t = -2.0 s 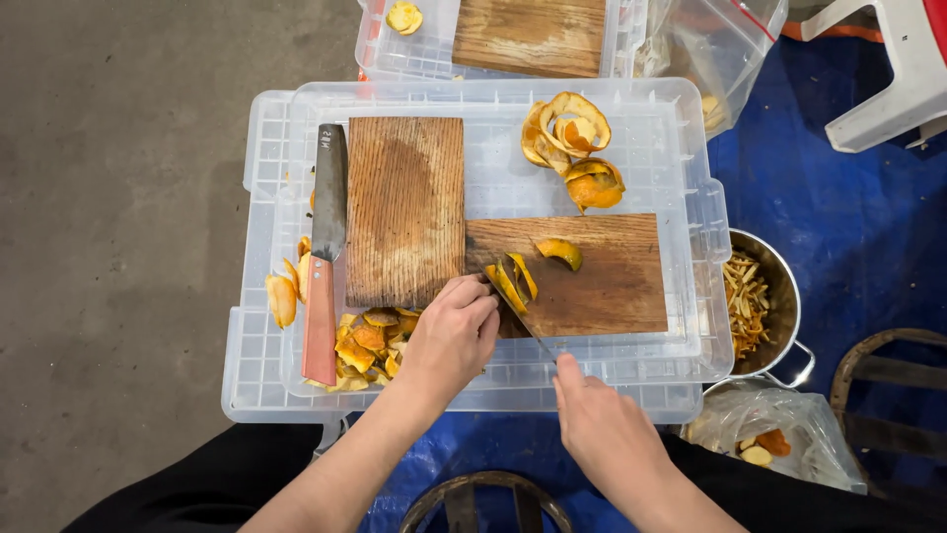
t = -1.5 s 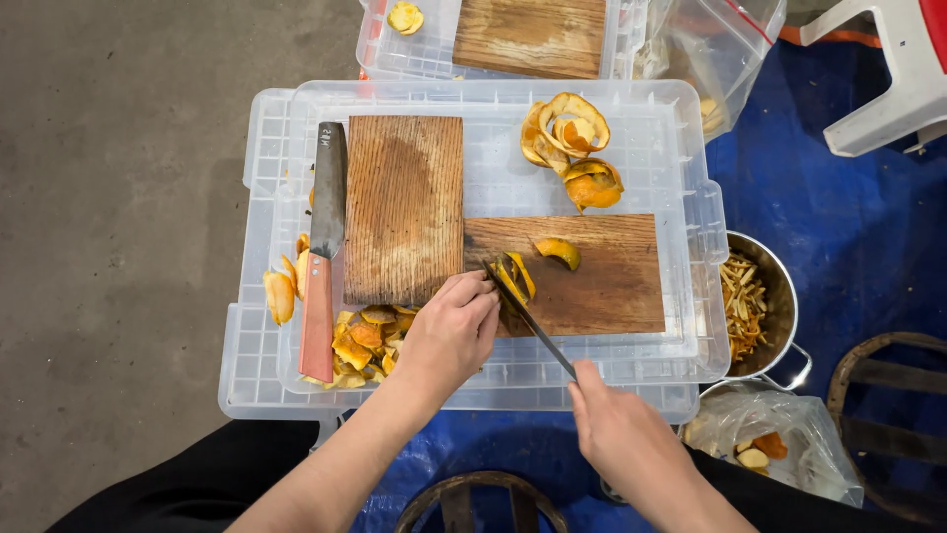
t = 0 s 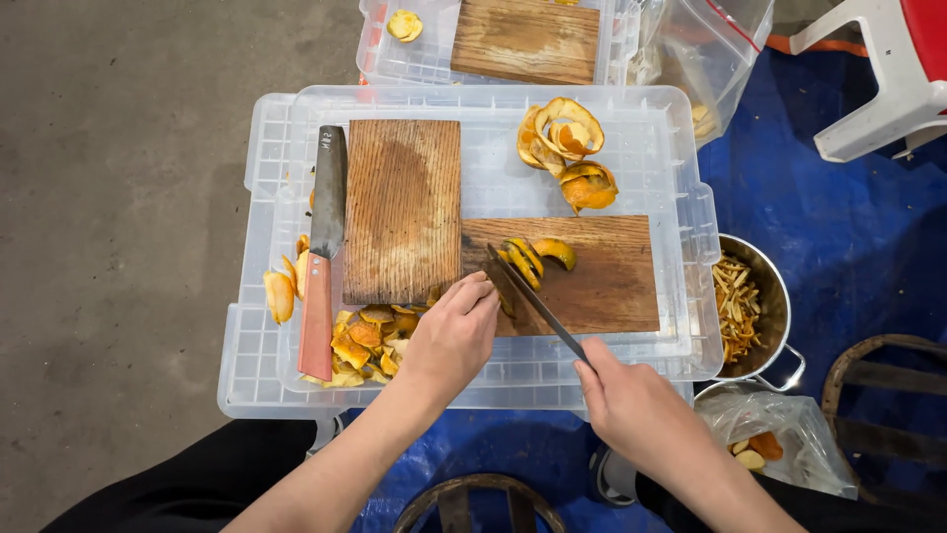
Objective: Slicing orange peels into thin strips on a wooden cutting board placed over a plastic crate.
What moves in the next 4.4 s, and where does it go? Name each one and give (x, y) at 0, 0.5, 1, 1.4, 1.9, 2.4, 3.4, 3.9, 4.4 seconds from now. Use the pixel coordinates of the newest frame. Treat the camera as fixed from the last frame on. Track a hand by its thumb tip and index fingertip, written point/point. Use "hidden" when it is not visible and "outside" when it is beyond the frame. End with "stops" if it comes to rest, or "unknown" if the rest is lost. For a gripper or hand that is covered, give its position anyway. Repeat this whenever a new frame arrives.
knife with reddish wooden handle: (553, 323) (632, 267) (657, 266) (541, 316) (544, 318) (537, 332) (557, 323) (532, 334) (533, 334)
small wedge of orange peel: (555, 252) (555, 252) (516, 235) (474, 217) (497, 292) stops
left hand: (494, 301)/(499, 296) (529, 270)/(527, 270) (537, 256)/(552, 263) (468, 223)/(474, 210) (494, 316)/(502, 297) (500, 313)/(502, 314) (506, 316)/(500, 307) (499, 314)/(498, 319) (500, 313)/(495, 324)
right hand: (579, 370)/(584, 378) (659, 327)/(659, 348) (673, 316)/(690, 356) (561, 366)/(558, 382) (566, 369)/(559, 350) (565, 384)/(558, 343) (588, 373)/(568, 339) (567, 388)/(553, 349) (566, 391)/(554, 351)

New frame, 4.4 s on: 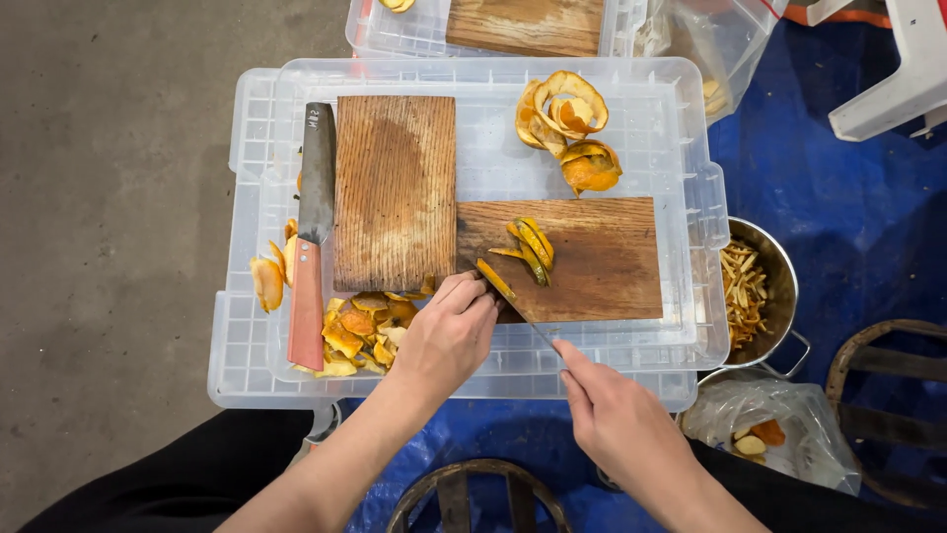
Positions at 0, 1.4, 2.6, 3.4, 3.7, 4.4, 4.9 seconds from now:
knife with reddish wooden handle: (531, 323) (699, 271) outside outside outside outside outside
bunch of orange peel strips: (531, 247) (546, 264) (812, 282) hidden hidden hidden hidden
long spiral orange peel: (568, 105) (568, 105) (568, 105) (726, 96) (766, 150) (570, 234) (562, 262)
left hand: (496, 301)/(491, 313) (497, 286)/(542, 241) (810, 279)/(759, 270) (733, 34)/(737, 50) (759, 49)/(762, 52) (555, 248)/(571, 228) (546, 231)/(551, 194)
right hand: (565, 383)/(554, 341) (726, 316)/(708, 294) outside outside outside outside outside

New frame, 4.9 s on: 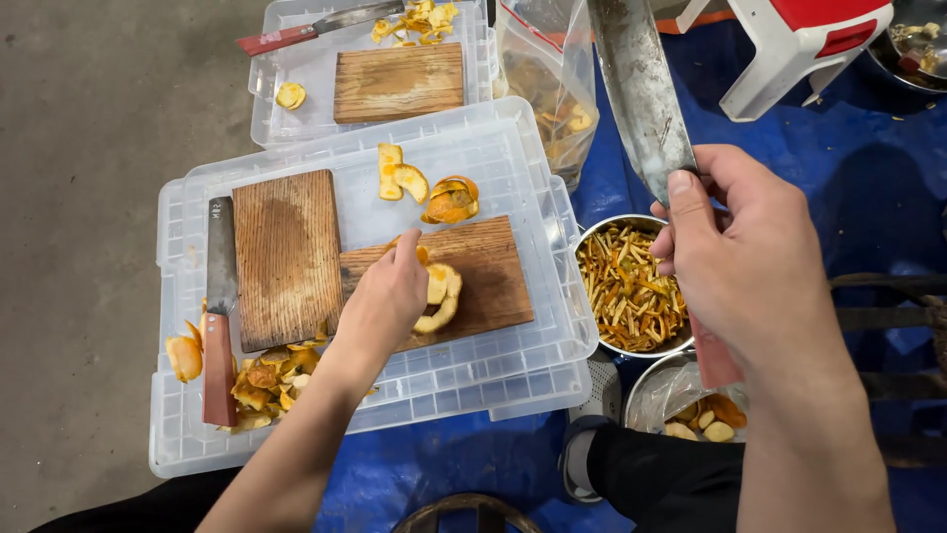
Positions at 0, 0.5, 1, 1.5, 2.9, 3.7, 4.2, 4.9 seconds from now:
knife with reddish wooden handle: (656, 136) (647, 139) (636, 146) (630, 147) (547, 170) (490, 290) (486, 305) (480, 326)
long spiral orange peel: (436, 293) (439, 294) (433, 286) (433, 286) (441, 288) (399, 300) (391, 305) (398, 282)
oval scrap of orange peel: hidden (394, 259) (383, 272) (352, 301) hidden (343, 403) stops
left hand: (414, 269)/(415, 237) (412, 256)/(414, 245) (376, 258)/(388, 253) (342, 294)/(351, 284) (406, 270)/(412, 274) (390, 276)/(383, 258) (388, 343)/(406, 302) (417, 309)/(407, 293)
right hand: (680, 178)/(648, 178) (673, 181)/(641, 184) (663, 187)/(635, 198) (659, 188)/(629, 201) (591, 231)/(573, 227) (528, 323)/(540, 332) (533, 340)/(547, 356) (521, 360)/(529, 363)

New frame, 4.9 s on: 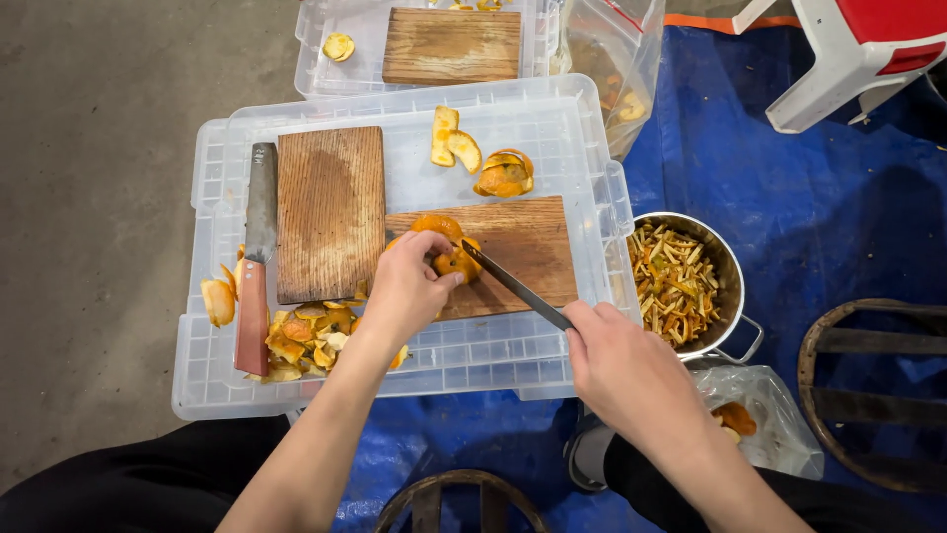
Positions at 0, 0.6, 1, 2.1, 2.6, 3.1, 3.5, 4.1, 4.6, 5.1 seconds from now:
knife with reddish wooden handle: (530, 298) (514, 290) (514, 296) (524, 246) (476, 240) (497, 257) (496, 259) (491, 264) (526, 245) (524, 238)
long spiral orange peel: (444, 246) (445, 248) (448, 248) (418, 249) stops
round end piece of orange peel: hidden hidden hidden (475, 280) (448, 289) (472, 307) (474, 310) (473, 314) (494, 287) (494, 270)
left hand: (459, 276)/(450, 259) (463, 276)/(450, 252) (459, 274)/(449, 256) (470, 295)/(486, 282) (454, 295)/(469, 302) (463, 314)/(488, 325) (479, 318)/(491, 316) (468, 335)/(489, 311) (454, 332)/(439, 322) (493, 275)/(482, 254)
right hand: (570, 336)/(575, 340) (567, 336)/(574, 356) (574, 351)/(573, 367) (505, 298)/(506, 271) (463, 292)/(475, 303) (486, 304)/(499, 314) (491, 308)/(506, 319) (485, 309)/(485, 317) (508, 286)/(508, 293) (535, 285)/(539, 306)

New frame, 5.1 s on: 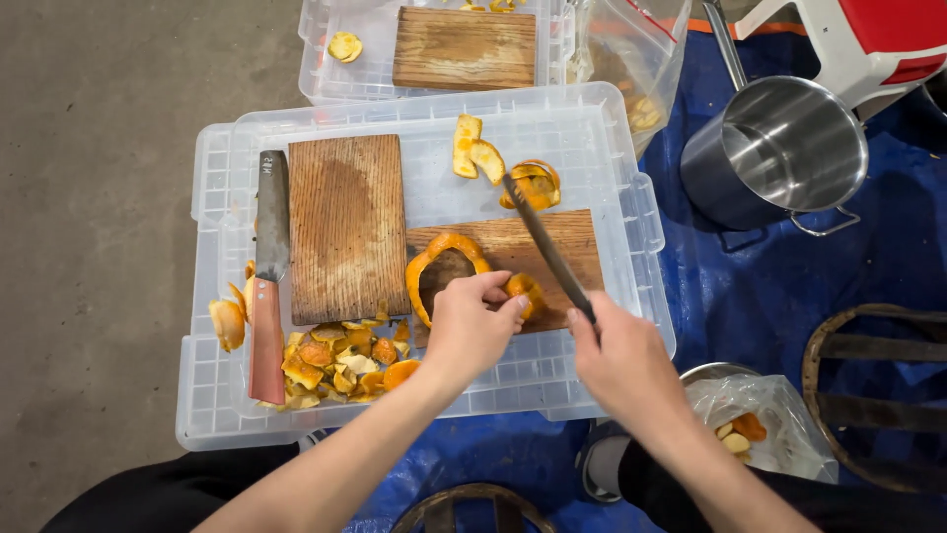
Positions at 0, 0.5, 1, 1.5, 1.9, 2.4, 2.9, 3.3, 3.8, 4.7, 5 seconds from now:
knife with reddish wooden handle: (558, 264) (555, 322) (552, 321) (561, 310) (560, 309) (549, 328) (544, 321) (553, 312) (544, 313) (545, 323) (561, 318)
round end piece of orange peel: (524, 295) (538, 294) (536, 293) (532, 297) (537, 296) (533, 296) (537, 297) (532, 296) (534, 296) (552, 287) (552, 287)
left hand: (524, 301)/(509, 277) (520, 309)/(525, 324) (520, 314)/(528, 320) (518, 315)/(537, 303) (519, 315)/(535, 307) (518, 316)/(524, 327) (516, 317)/(514, 340) (516, 314)/(523, 324) (517, 316)/(516, 333) (522, 327)/(528, 312) (520, 326)/(528, 311)
right hand: (572, 314)/(574, 335) (594, 376)/(583, 354) (612, 398)/(587, 370) (577, 353)/(596, 373) (588, 360)/(600, 379) (605, 394)/(586, 384) (600, 395)/(574, 370) (574, 360)/(590, 379) (576, 364)/(585, 381) (565, 368)/(579, 384) (580, 365)/(599, 383)

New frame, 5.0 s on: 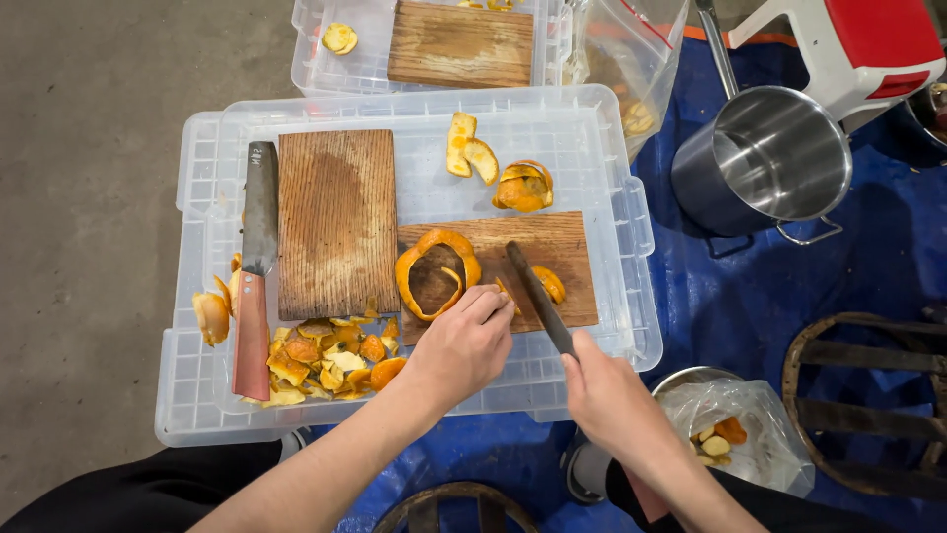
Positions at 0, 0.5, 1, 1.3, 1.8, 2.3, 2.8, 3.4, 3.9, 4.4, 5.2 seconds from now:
knife with reddish wooden handle: (547, 311) (654, 268) (572, 242) (567, 238) (762, 168) (758, 141) (812, 79) (891, 114) (917, 134) outside (608, 327)
two-handled steel pot: hidden hidden (911, 111) (911, 111) (911, 111) (911, 111) (911, 111) (859, 137) (811, 243) (810, 256) (795, 283)
tall long-handled steel pot: (764, 161) (764, 161) (764, 161) (764, 161) (764, 161) (764, 161) (764, 161) (762, 180) (733, 271) (742, 268) (757, 303)
left hand: (506, 319)/(515, 304) (511, 315)/(533, 300) (559, 332)/(552, 288) (552, 338)/(561, 307) (773, 257)/(767, 227) (803, 240)/(772, 239) (814, 230)/(783, 242) (755, 206)/(747, 219) (699, 251)/(704, 256) (752, 355)/(744, 361) (533, 288)/(527, 252)
right hand: (565, 357)/(583, 376) (680, 323)/(674, 311) (601, 307)/(577, 259) (566, 295)/(548, 250) (754, 224)/(747, 246) (777, 223)/(719, 195) (803, 226)/(790, 171) (911, 152)/(893, 117) (933, 222)/(876, 179) outside/(919, 179) (641, 356)/(619, 351)

